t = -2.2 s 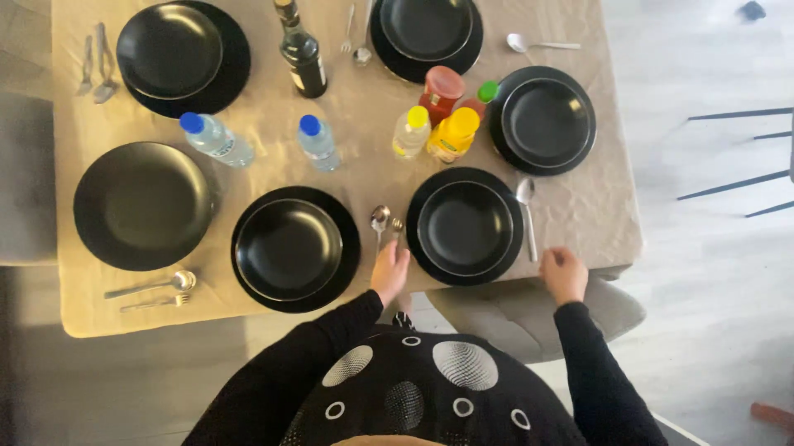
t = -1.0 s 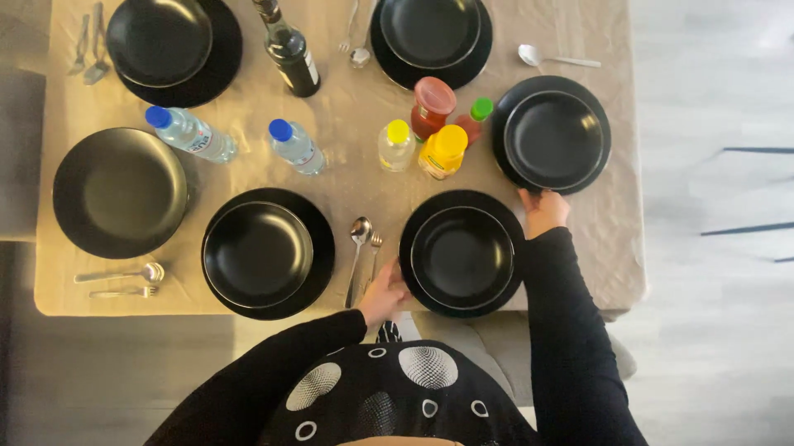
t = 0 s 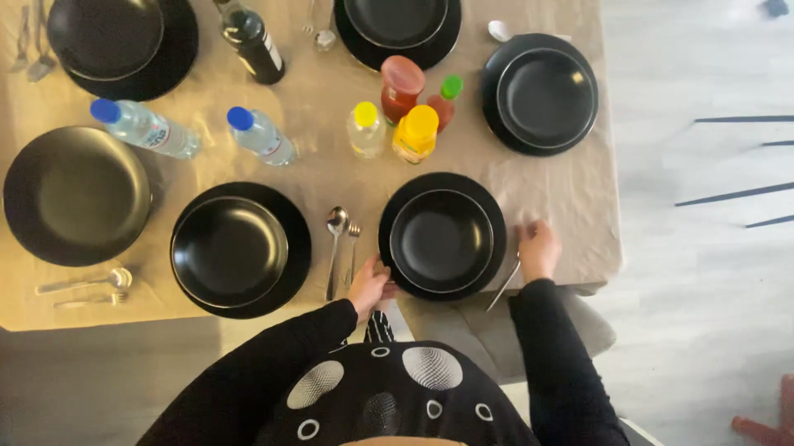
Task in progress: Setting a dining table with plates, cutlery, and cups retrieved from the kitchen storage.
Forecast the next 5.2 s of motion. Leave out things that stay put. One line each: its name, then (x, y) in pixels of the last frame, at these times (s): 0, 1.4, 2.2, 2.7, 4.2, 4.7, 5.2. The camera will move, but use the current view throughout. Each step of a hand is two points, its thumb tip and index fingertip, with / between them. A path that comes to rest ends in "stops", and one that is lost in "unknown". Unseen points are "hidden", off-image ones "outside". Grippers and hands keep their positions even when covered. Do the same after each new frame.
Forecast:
silver spoon: (512, 275) (526, 228) stops
left hand: (393, 265)/(385, 252) (259, 358)/(261, 349) outside outside outside outside outside
right hand: (521, 222)/(530, 228) (359, 322)/(357, 314) outside outside outside outside outside

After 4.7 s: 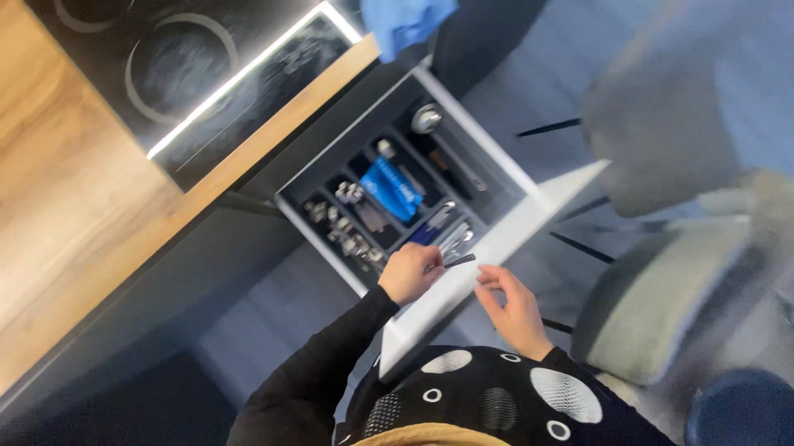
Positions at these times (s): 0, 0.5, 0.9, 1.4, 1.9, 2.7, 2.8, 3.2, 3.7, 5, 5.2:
silver fork: (452, 263) outside outside outside outside outside outside outside outside outside outside
left hand: (443, 273)/(436, 269) outside outside outside outside outside outside outside outside outside outside
right hand: (481, 290)/(481, 271) outside outside outside outside outside outside outside outside outside outside

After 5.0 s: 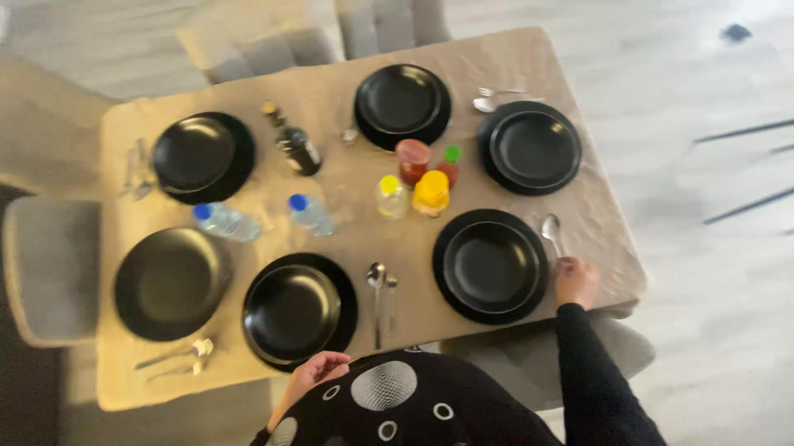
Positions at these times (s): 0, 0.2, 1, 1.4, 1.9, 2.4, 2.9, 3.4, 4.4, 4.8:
left hand: (346, 368)/(349, 363) (323, 414)/(326, 409) outside outside outside outside outside outside outside outside
right hand: (565, 262)/(562, 262) (546, 293)/(550, 292) (400, 318)/(394, 322) (343, 336)/(352, 326) (268, 399)/(274, 397) outside outside outside outside outside

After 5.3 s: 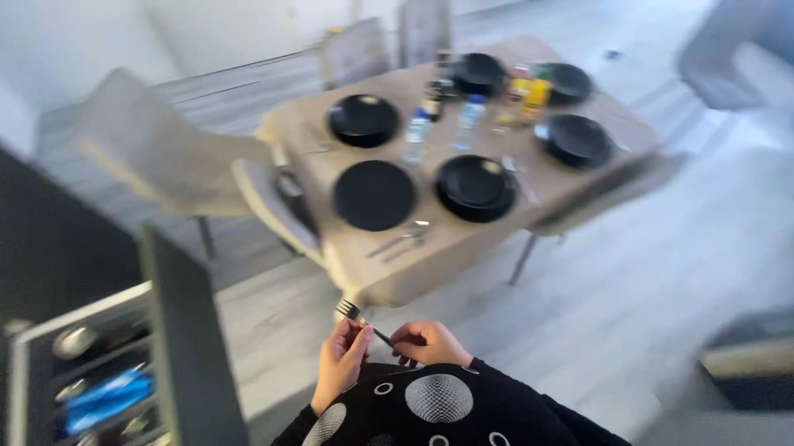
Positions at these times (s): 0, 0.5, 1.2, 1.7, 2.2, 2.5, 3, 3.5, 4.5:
silver fork: (368, 326) (516, 274) (659, 152) (634, 124) (611, 128) stops
left hand: (369, 328)/(368, 335) (483, 281)/(479, 284) (522, 181)/(522, 187) (480, 200)/(480, 196) (504, 189)/(500, 188) (514, 180)/(514, 177) (516, 182)/(515, 180) (459, 273)/(456, 269) (243, 434)/(246, 426)
right hand: (394, 347)/(390, 344) (530, 299)/(525, 296) (659, 170)/(655, 170) (639, 136)/(637, 135) (622, 135)/(621, 135) (623, 137)/(623, 138) (564, 156)/(563, 155) (480, 232)/(477, 230) (222, 316)/(222, 315)

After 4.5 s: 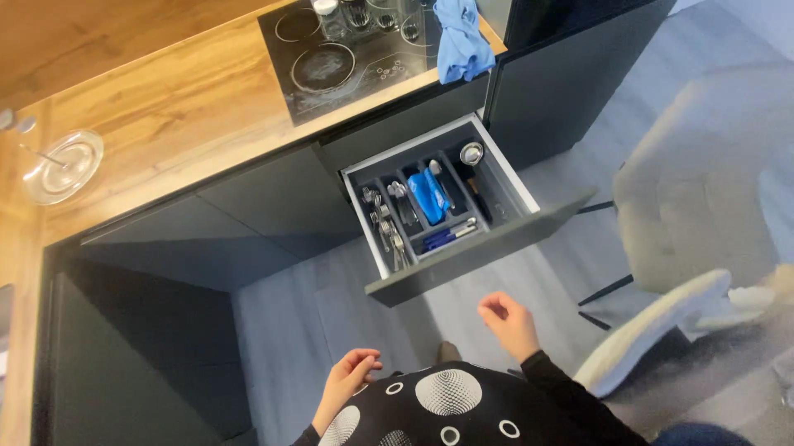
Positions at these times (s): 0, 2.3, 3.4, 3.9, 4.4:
steel ladle: (481, 173) (515, 74) outside outside outside
right hand: (483, 312)/(483, 312) (541, 144)/(538, 146) outside outside outside

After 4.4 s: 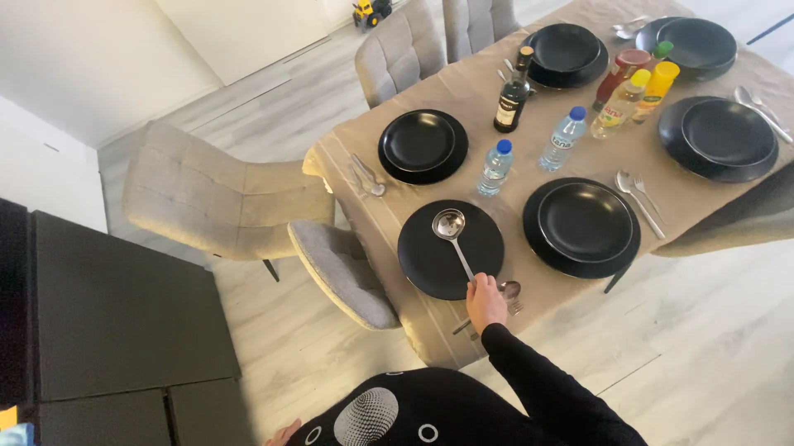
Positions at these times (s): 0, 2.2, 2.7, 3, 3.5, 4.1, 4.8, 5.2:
left hand: outside/(308, 418) outside unknown

